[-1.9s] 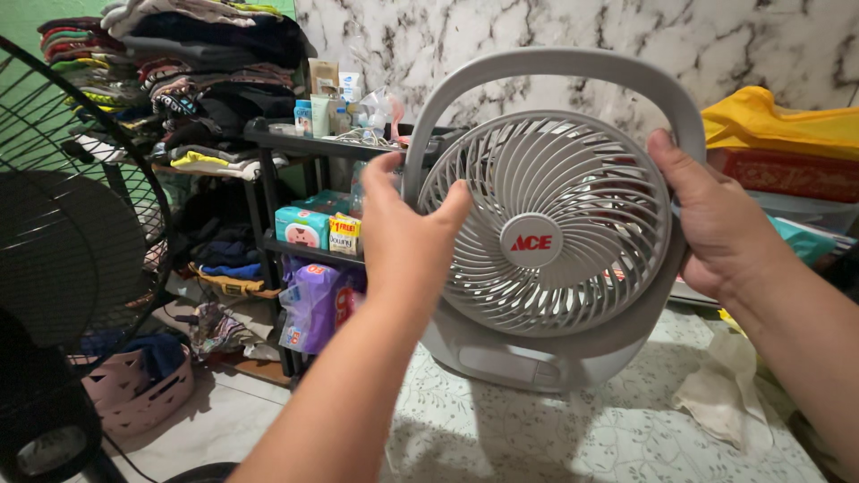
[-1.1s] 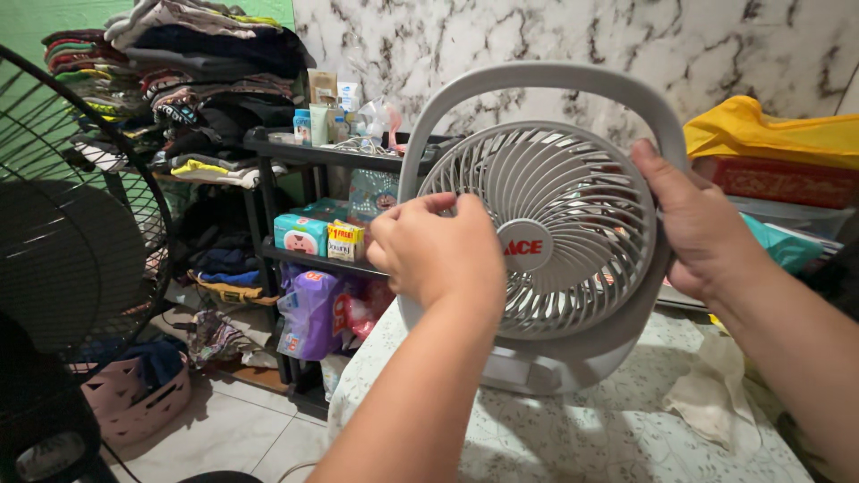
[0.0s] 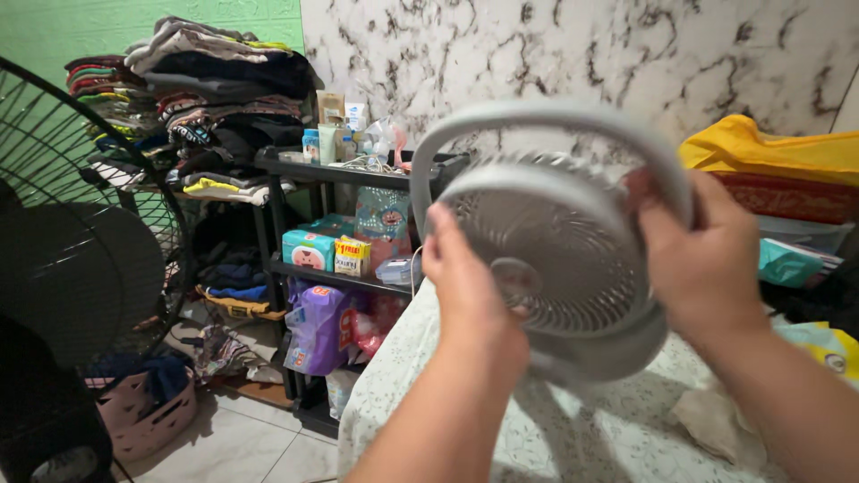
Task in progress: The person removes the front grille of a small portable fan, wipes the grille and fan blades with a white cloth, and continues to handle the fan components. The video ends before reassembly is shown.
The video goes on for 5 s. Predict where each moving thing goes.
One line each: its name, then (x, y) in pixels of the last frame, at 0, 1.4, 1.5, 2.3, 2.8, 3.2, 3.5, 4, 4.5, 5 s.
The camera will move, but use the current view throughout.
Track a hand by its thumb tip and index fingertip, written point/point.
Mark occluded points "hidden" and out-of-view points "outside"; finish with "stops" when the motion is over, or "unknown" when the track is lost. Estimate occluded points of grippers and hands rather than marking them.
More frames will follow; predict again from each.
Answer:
gray portable fan: (550, 248) (533, 240) (538, 252) (523, 257) (522, 255) (528, 250) stops
round gray front fan grille: (523, 271) (515, 251) (529, 270) (533, 270) (531, 265) (543, 261) stops
left hand: (434, 217)/(442, 233) (475, 206)/(407, 210) (451, 183)/(380, 196) (462, 168)/(439, 192) (456, 161)/(438, 185) (446, 177)/(445, 198) (444, 182)/(448, 176) (447, 182)/(458, 181) (449, 197)/(456, 177) (449, 187)/(458, 180)
right hand: (632, 188)/(633, 192) (645, 161)/(629, 176) (648, 164)/(632, 176) (633, 194)/(649, 172) (580, 240)/(630, 183) (587, 229)/(634, 176) (546, 237)/(547, 209) (487, 231)/(493, 220) (488, 215)/(494, 219) (477, 225)/(484, 224)

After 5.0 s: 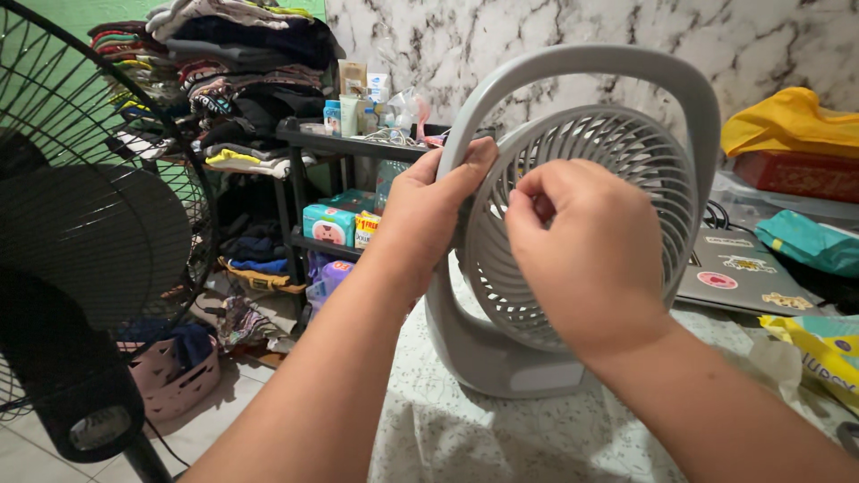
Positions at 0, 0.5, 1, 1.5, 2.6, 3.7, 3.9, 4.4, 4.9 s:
left hand: (489, 153)/(496, 147) (483, 165)/(491, 143) (489, 160)/(495, 147) (486, 164)/(495, 139) (492, 142)/(493, 171) (479, 135)/(472, 187) (479, 143)/(478, 187) (478, 141)/(488, 179) (479, 145)/(496, 164)
right hand: (520, 194)/(527, 193) (512, 181)/(528, 192) (509, 193)/(521, 193) (512, 198)/(529, 207) (599, 315)/(673, 249) (638, 368)/(673, 296) (649, 368)/(681, 295) (675, 335)/(634, 345) (657, 308)/(671, 323)

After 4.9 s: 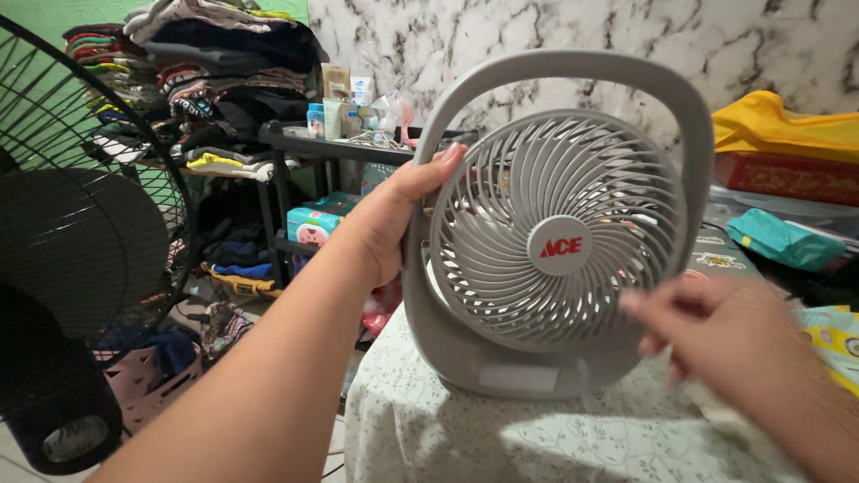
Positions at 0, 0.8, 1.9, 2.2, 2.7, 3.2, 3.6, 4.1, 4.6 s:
gray portable fan: (556, 231) (560, 230) (563, 227) (564, 229) (565, 229) (554, 219) (568, 218) (566, 229) (563, 226)
left hand: (454, 147)/(473, 166) (503, 93)/(491, 109) (514, 119)/(492, 133) (510, 118)/(494, 127) (514, 120)/(501, 142) (517, 139)/(495, 153) (521, 140)/(503, 153) (508, 119)/(496, 145) (515, 123)/(514, 137)
right hand: (633, 305)/(647, 320) (621, 150)/(617, 127) (530, 281)/(565, 210) (539, 276)/(569, 235) (557, 280)/(553, 247) (550, 301)/(559, 292) (591, 218)/(670, 145) (581, 139)/(593, 123) (558, 144)/(630, 90)

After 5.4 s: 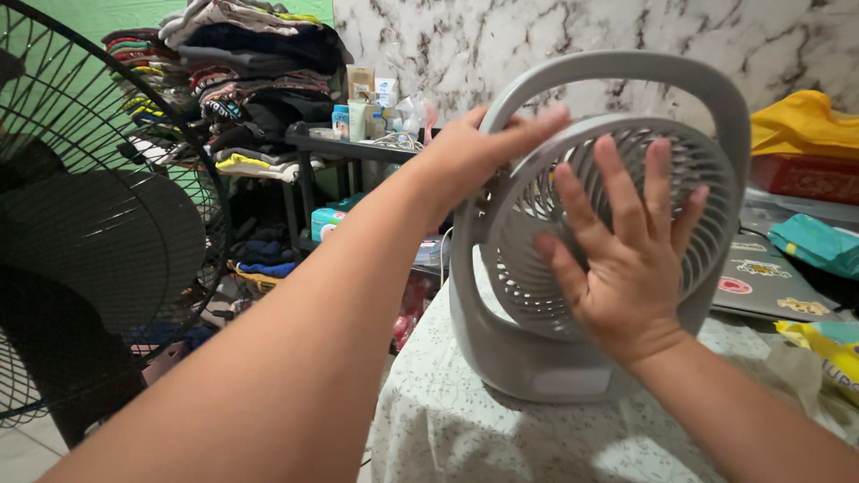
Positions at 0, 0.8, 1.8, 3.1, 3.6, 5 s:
round gray front fan grille: (613, 237) (617, 230) (619, 240) (614, 235) (619, 238) (596, 242)
left hand: (551, 127)/(541, 152) (525, 129)/(529, 151) (523, 135)/(530, 162) (520, 136)/(525, 160) (523, 137)/(526, 162) (521, 123)/(521, 152)
right hand: (545, 240)/(559, 170) (542, 215)/(586, 146) (531, 207)/(546, 192) (496, 213)/(513, 202) (508, 214)/(526, 210) (565, 195)/(575, 146)

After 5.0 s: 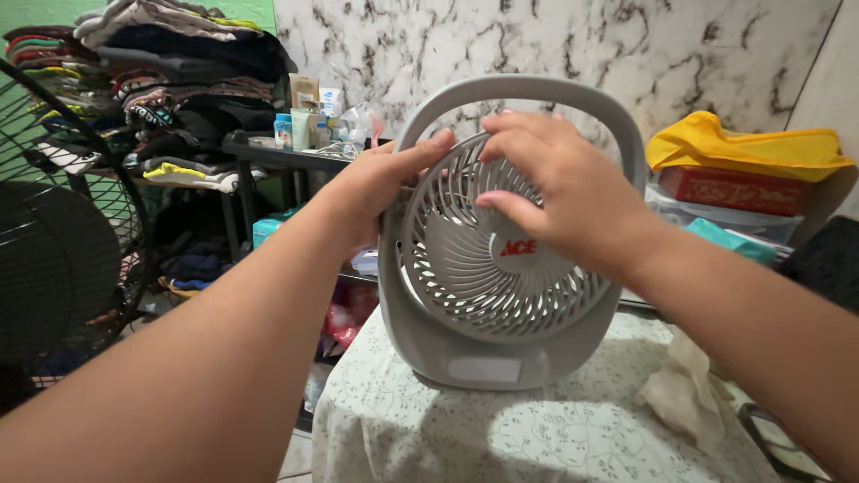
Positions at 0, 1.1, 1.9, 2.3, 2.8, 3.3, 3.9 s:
round gray front fan grille: (514, 246) (565, 366) (517, 377) (513, 368) (575, 375) (577, 358) (488, 286)
white cloth: (685, 392) (685, 392) (685, 392) (709, 332) (556, 268) (559, 254) (576, 300)
left hand: (446, 137)/(451, 164) (384, 149)/(364, 164) (404, 331)/(447, 326) (390, 321)/(437, 312) (426, 306)/(512, 307) (421, 291)/(479, 303) (331, 245)/(413, 245)
right hand: (485, 204)/(491, 159) outside (673, 385)/(669, 339) (720, 310)/(707, 286) (552, 307)/(523, 271) (564, 296)/(541, 273) (573, 337)/(576, 319)

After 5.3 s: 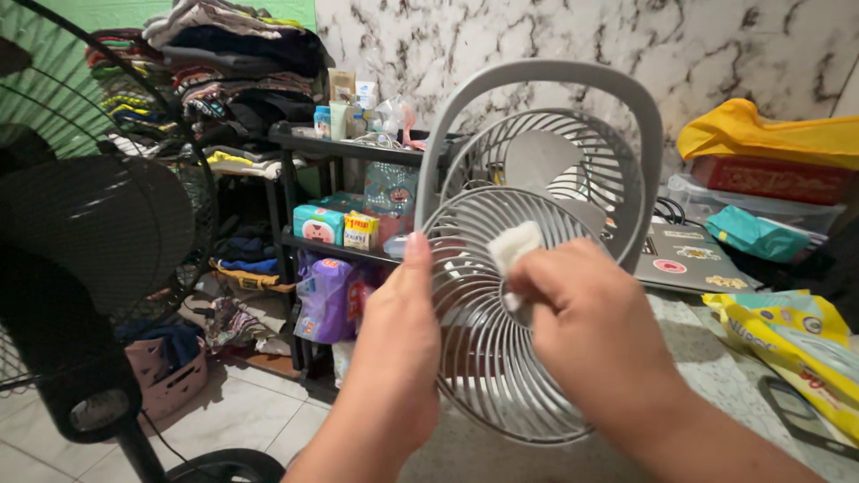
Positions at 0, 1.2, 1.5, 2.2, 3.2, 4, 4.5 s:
round gray front fan grille: (523, 306) (538, 310) (559, 312) (531, 287) (708, 362) (663, 365) (663, 365)
white cloth: (517, 255) (524, 284) (487, 252) (511, 336) hidden (726, 279) (559, 289)
left hand: (412, 234)/(461, 254) (395, 248)/(444, 256) (415, 260)/(477, 282) (388, 243)/(446, 261) (570, 284)/(586, 310) (475, 156)/(389, 116) (472, 157)/(451, 160)
right hand: (532, 303)/(517, 287) (539, 354)/(506, 320) (480, 352)/(462, 294) (520, 410)/(480, 375) (806, 374)/(785, 385) (732, 281)/(752, 244) (586, 283)/(580, 255)

